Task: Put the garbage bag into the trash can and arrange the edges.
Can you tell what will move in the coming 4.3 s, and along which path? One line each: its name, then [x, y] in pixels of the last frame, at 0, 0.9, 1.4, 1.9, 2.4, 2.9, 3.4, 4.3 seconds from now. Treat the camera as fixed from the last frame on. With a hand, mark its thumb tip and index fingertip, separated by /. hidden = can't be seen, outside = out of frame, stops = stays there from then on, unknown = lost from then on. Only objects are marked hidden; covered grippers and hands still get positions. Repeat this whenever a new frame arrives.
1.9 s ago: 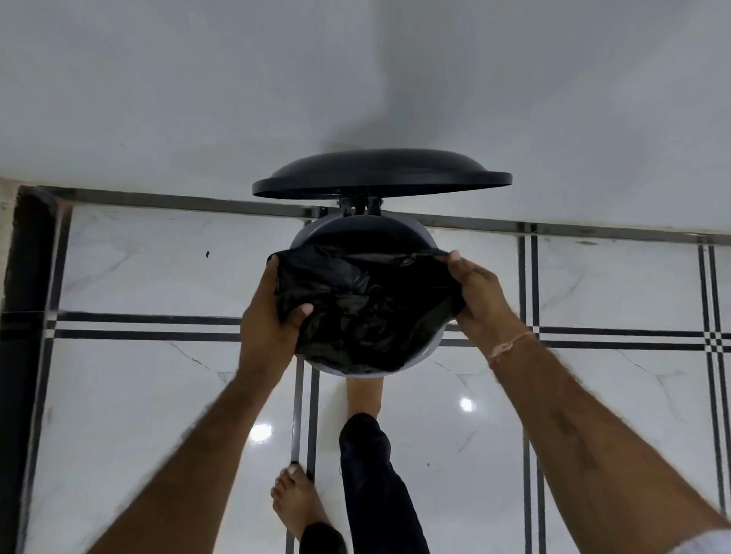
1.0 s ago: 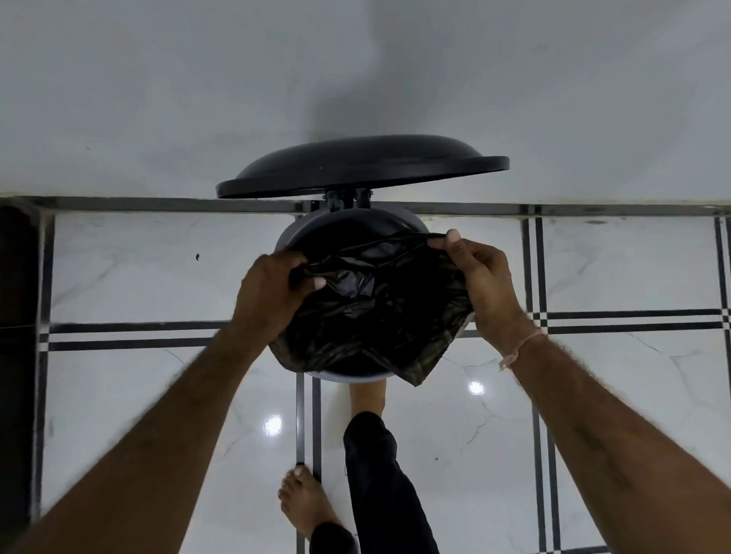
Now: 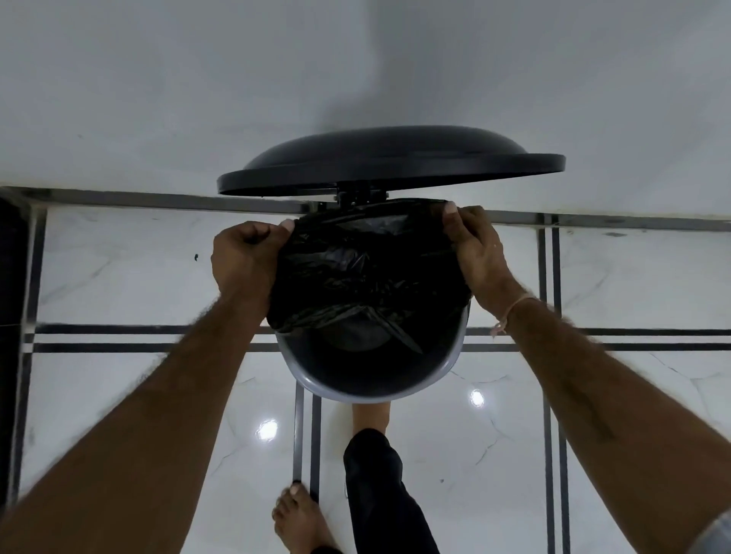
black garbage bag: [369, 270] [369, 269] [371, 272] [368, 282] [371, 290] [372, 294] stops
left hand: [294, 217]/[290, 238] [272, 273]/[274, 274] [270, 306]/[272, 310] [252, 312]/[265, 323] [260, 323]/[288, 329] [278, 349]/[296, 353] [294, 367]/[306, 376] [282, 332]/[298, 339]
right hand: [448, 199]/[430, 217] [467, 238]/[457, 284] [466, 308]/[457, 300] [466, 324]/[466, 337] [468, 332]/[467, 336] [474, 336]/[461, 346] [454, 361]/[440, 367] [465, 337]/[445, 340]

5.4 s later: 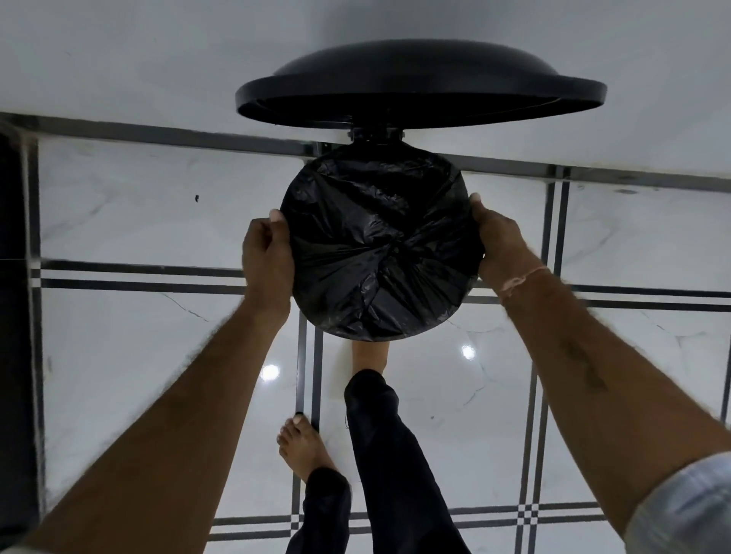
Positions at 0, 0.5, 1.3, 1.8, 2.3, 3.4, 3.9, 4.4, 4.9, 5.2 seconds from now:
black garbage bag: [382, 241] [381, 241] [370, 246] [368, 249] [375, 247] [379, 245] stops
left hand: [274, 211]/[288, 236] [270, 217]/[284, 241] [274, 217]/[286, 239] [274, 217]/[287, 239] [276, 217]/[284, 241] [297, 146]/[308, 176] [276, 188]/[296, 207] [284, 216]/[291, 218] [286, 218]/[289, 221] [284, 220]/[288, 224]
right hand: [470, 195]/[458, 214] [336, 251]/[340, 233] [342, 253]/[335, 253] [341, 230]/[339, 214] [412, 202]/[410, 185] [472, 199]/[466, 213] [475, 219]/[467, 227] [477, 259]/[472, 262] [455, 275]/[458, 277] [466, 292]/[469, 287]

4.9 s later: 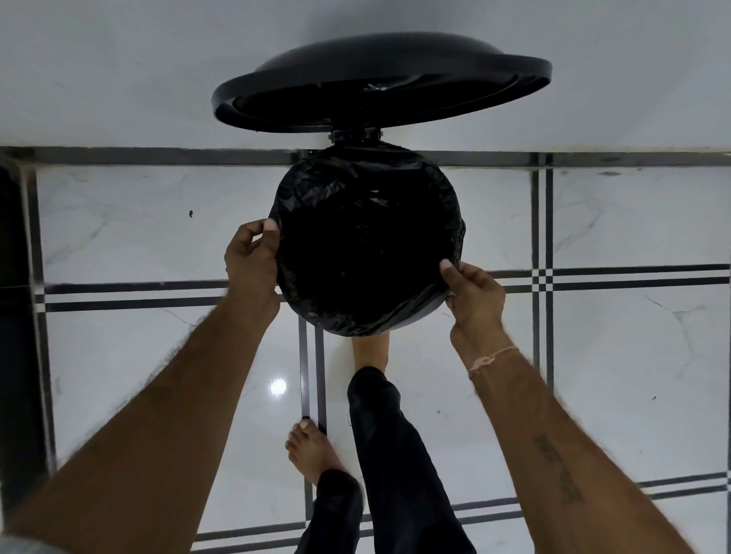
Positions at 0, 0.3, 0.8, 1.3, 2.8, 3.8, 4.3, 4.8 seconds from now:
left hand: [272, 221]/[276, 224] [271, 223]/[275, 227] [271, 250]/[268, 247] [289, 285]/[302, 282] [319, 317]/[336, 313] [282, 281]/[296, 283] [276, 168]/[287, 199] [299, 151]/[301, 166]
right hand: [441, 264]/[444, 266] [453, 279]/[455, 274] [456, 277]/[451, 280] [437, 300]/[440, 297] [446, 293]/[431, 291] [454, 267]/[442, 269] [433, 159]/[428, 179] [424, 150]/[421, 163]

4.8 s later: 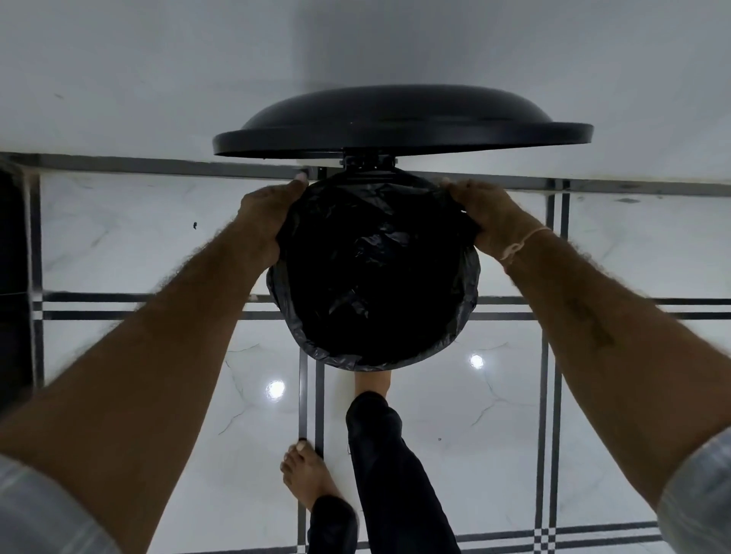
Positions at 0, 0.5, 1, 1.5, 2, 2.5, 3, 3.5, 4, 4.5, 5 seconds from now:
left hand: [310, 176]/[311, 192] [301, 169]/[308, 203] [300, 171]/[304, 212] [301, 171]/[302, 209] [320, 179]/[321, 188] [291, 198]/[305, 212] [272, 233]/[293, 241] [273, 244]/[296, 249] [263, 252]/[282, 271] [279, 284]/[302, 287] [282, 311]/[307, 309]
right hand: [440, 180]/[436, 192] [415, 213]/[417, 212] [375, 234]/[372, 204] [432, 209]/[435, 190] [417, 177]/[417, 183] [447, 193]/[434, 211] [467, 223]/[447, 243] [475, 231]/[440, 242] [475, 260]/[461, 273] [472, 274]/[451, 281] [471, 305]/[453, 298]

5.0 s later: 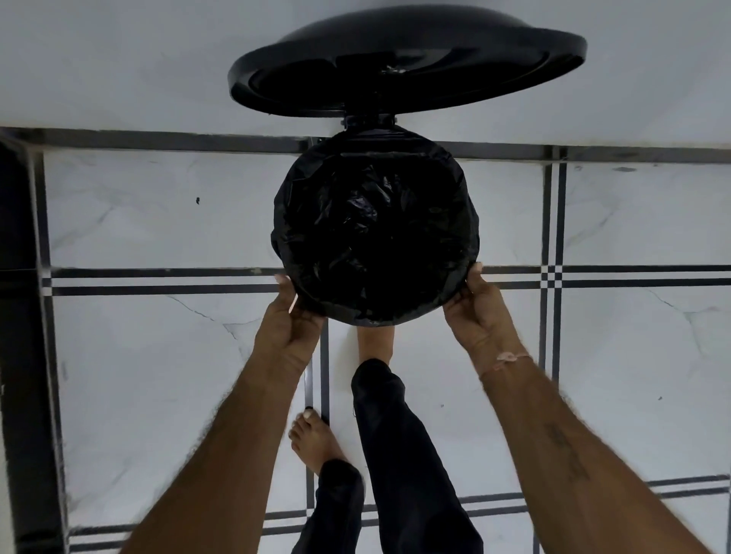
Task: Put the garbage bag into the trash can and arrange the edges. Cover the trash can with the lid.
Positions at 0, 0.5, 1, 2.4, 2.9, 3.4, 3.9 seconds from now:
round black trash can lid: [407, 61] [407, 61] [407, 61] [407, 61] [392, 51] [388, 192] [381, 226]
left hand: [288, 269]/[311, 268] [307, 294]/[326, 291] [339, 310]/[352, 303] [297, 288]/[319, 298] outside/[244, 27] [366, 222]/[297, 177] [371, 303]/[304, 265]
right hand: [469, 263]/[452, 256] [453, 291]/[443, 280] [423, 305]/[402, 298] [459, 292]/[434, 300] outside [470, 198]/[490, 179] [419, 280]/[466, 237]

